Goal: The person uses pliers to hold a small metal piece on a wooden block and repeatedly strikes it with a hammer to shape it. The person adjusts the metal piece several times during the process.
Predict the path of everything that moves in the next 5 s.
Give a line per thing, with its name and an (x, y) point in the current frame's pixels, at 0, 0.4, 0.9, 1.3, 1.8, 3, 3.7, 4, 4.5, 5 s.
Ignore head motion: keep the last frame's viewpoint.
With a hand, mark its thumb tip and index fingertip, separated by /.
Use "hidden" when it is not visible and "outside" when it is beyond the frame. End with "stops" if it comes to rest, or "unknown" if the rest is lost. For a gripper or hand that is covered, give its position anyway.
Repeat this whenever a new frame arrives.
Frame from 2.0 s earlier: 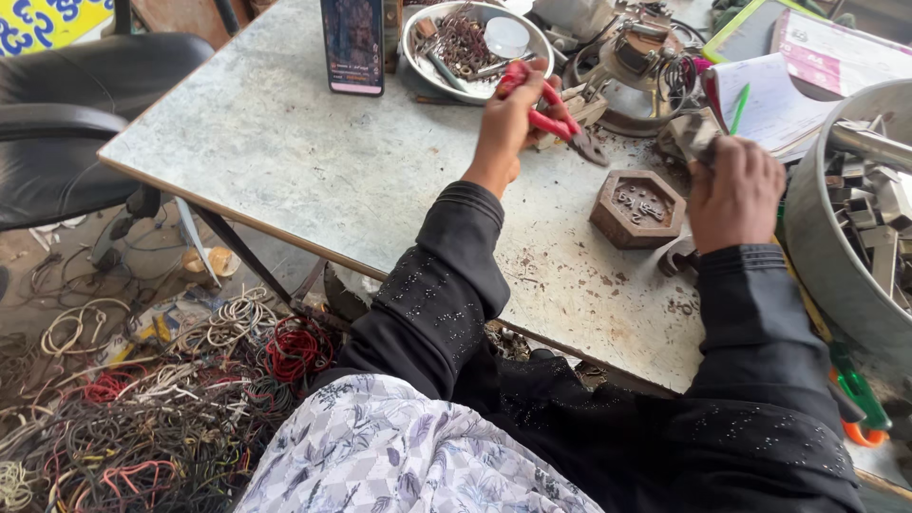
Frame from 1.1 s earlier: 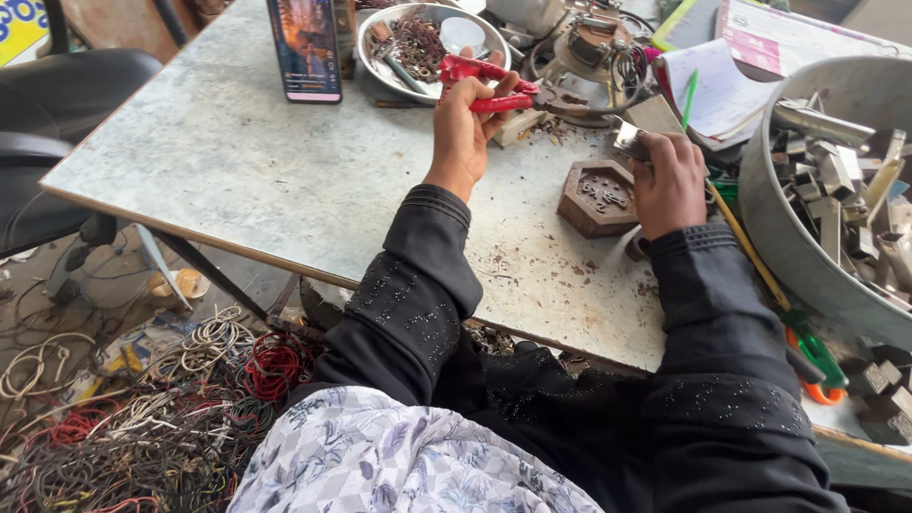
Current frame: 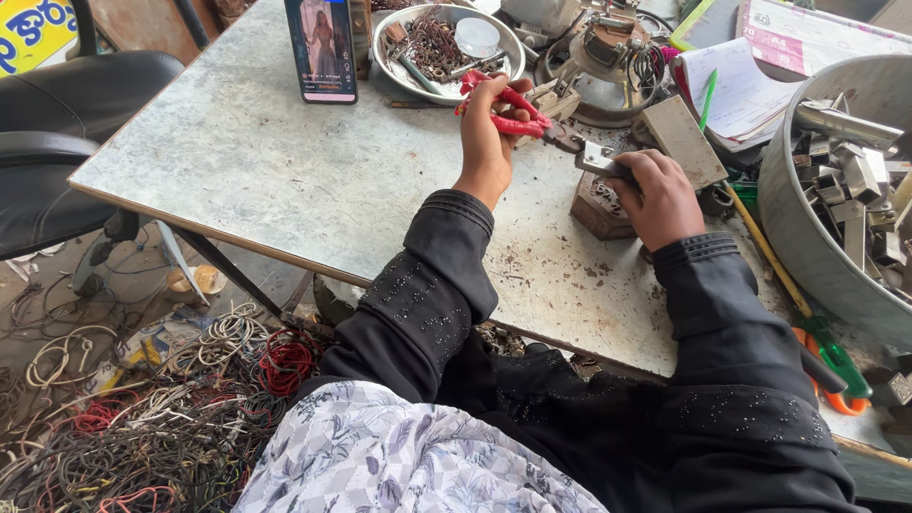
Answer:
red-handled pliers: (530, 124) (528, 123) (521, 128) (522, 130) (520, 136) (514, 137) (518, 141) stops
small silver metal piece: (601, 161) (601, 160) (592, 164) (591, 167) (589, 169) (583, 177) stops
claw hammer with dark handle: (818, 369) (818, 369) (818, 369) (818, 369) (818, 369) (771, 246) (626, 209) (711, 211) (629, 213) (640, 212)
left hand: (499, 80)/(506, 78) (485, 76)/(504, 72) (478, 77)/(493, 92) (476, 79)/(487, 94) (470, 84)/(484, 103) (473, 88)/(488, 100) (491, 92)/(504, 100) (495, 97)/(511, 105) (497, 92)/(514, 103) (495, 87)/(509, 100)
right hand: (611, 181)/(620, 159) (611, 180)/(621, 160) (606, 186)/(612, 163) (601, 187)/(610, 165) (597, 194)/(606, 162) (759, 310)/(794, 285) (649, 266)/(652, 214) (703, 273)/(714, 223) (669, 265)/(672, 246) (671, 273)/(674, 219)

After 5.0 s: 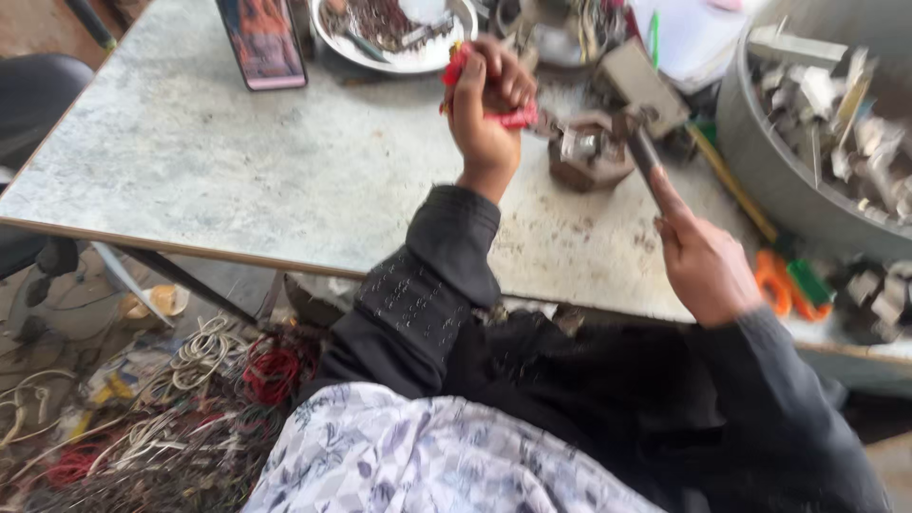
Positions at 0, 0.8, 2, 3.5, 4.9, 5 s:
red-handled pliers: (513, 114) (484, 110) (480, 111) (490, 106) (520, 83) (520, 84)
small silver metal piece: (579, 144) (568, 143) (563, 147) (570, 145) (578, 126) (576, 126)
claw hammer with dark handle: (650, 171) (715, 214) (709, 182) (686, 204) (706, 228) (706, 228)
left hand: (478, 57)/(494, 70) (428, 55)/(447, 71) (425, 55)/(444, 75) (440, 50)/(456, 66) (521, 50)/(511, 3) (519, 48)/(510, 8)
right hand: (671, 227)/(669, 173) (694, 259)/(727, 205) (702, 249)/(722, 192) (698, 241)/(704, 206) (571, 150)/(569, 110) (565, 154)/(563, 107)

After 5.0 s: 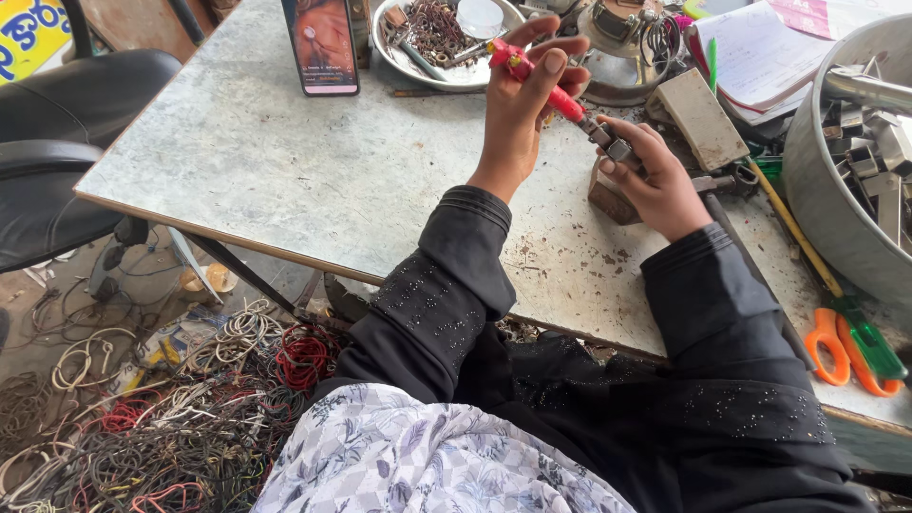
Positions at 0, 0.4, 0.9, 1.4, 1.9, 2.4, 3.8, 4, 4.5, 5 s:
red-handled pliers: (554, 95) (539, 97) (529, 98) (533, 97) (534, 98) (531, 100) (542, 94) (537, 93) (539, 96) (556, 94)
small silver metal piece: (610, 141) (610, 135) (612, 133) (615, 133) (616, 134) (614, 135) (620, 131) (618, 131) (620, 132) (629, 129)
left hand: (555, 59)/(551, 20) (525, 51)/(526, 52) (507, 50)/(503, 55) (523, 54)/(501, 55) (517, 56)/(500, 60) (508, 58)/(502, 56) (516, 47)/(514, 47) (521, 54)/(476, 32) (523, 54)/(505, 25) (540, 59)/(550, 20)
right hand: (598, 168)/(600, 121) (607, 157)/(624, 116) (621, 160)/(634, 122) (629, 158)/(632, 130) (629, 157)/(633, 131) (630, 158)/(631, 130) (633, 154)/(633, 129) (633, 155)/(631, 129) (637, 152)/(634, 125) (627, 158)/(639, 117)

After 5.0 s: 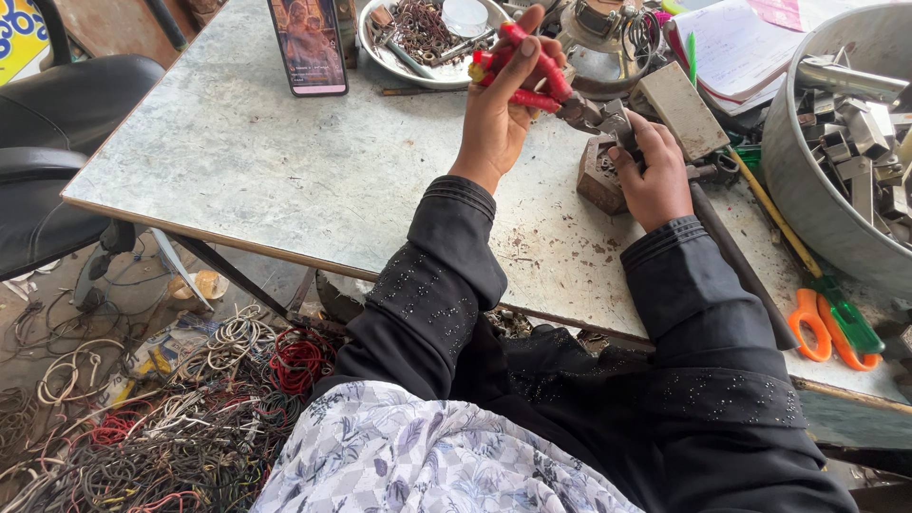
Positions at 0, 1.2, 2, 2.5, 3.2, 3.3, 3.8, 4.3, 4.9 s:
red-handled pliers: (544, 90) (523, 104) (521, 115) (522, 119) (532, 125) (532, 126) (543, 126) stops
small silver metal piece: (617, 123) (600, 132) (593, 143) (591, 144) (580, 149) (581, 149) (591, 151) (599, 154) (602, 155)
claw hammer with dark handle: (728, 248) (714, 240) (749, 206) (741, 176) (744, 124) (899, 116) (717, 179) (716, 206) (702, 211)
left hand: (528, 55)/(537, 17) (479, 41)/(503, 59) (487, 45)/(518, 71) (498, 49)/(526, 76) (529, 59)/(546, 95) (528, 61)/(546, 94) (534, 54)/(550, 91) (526, 53)/(545, 89) (523, 52)/(545, 87)
right hand: (615, 152)/(626, 112) (722, 276)/(749, 254) (720, 269)/(760, 228) (687, 232)/(732, 176) (731, 206)/(738, 159) (811, 206)/(834, 158) (698, 240)/(739, 183) (698, 252)/(717, 216) (684, 257)/(706, 217)

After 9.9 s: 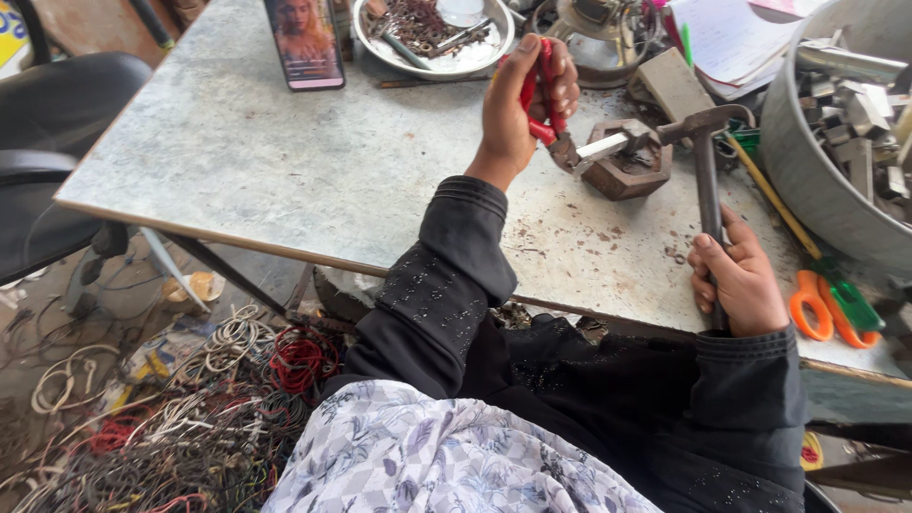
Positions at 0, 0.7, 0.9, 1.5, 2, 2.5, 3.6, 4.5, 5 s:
red-handled pliers: (547, 117) (542, 116) (540, 116) (538, 115) (537, 120) (559, 124) (561, 131) (540, 119) (542, 120)
small silver metal piece: (606, 145) (594, 145) (582, 147) (591, 147) (588, 152) (603, 146) (594, 152) (607, 148) (614, 148)
claw hammer with dark handle: (708, 194) (876, 128) (645, 187) (759, 121) (763, 124) (725, 137) (703, 164) (741, 180) (750, 183)
left hand: (526, 39)/(551, 73) (520, 31)/(542, 69) (520, 31)/(540, 67) (516, 31)/(543, 69) (519, 37)/(542, 76) (568, 68)/(584, 99) (586, 79)/(601, 113) (510, 39)/(533, 73) (504, 39)/(531, 70)
right hand: (702, 237)/(711, 203) (783, 215)/(846, 156) (667, 228)/(672, 166) (742, 201)/(777, 122) (726, 189)/(751, 123) (756, 211)/(762, 156) (702, 225)/(730, 168) (718, 246)/(724, 240) (730, 247)/(728, 245)

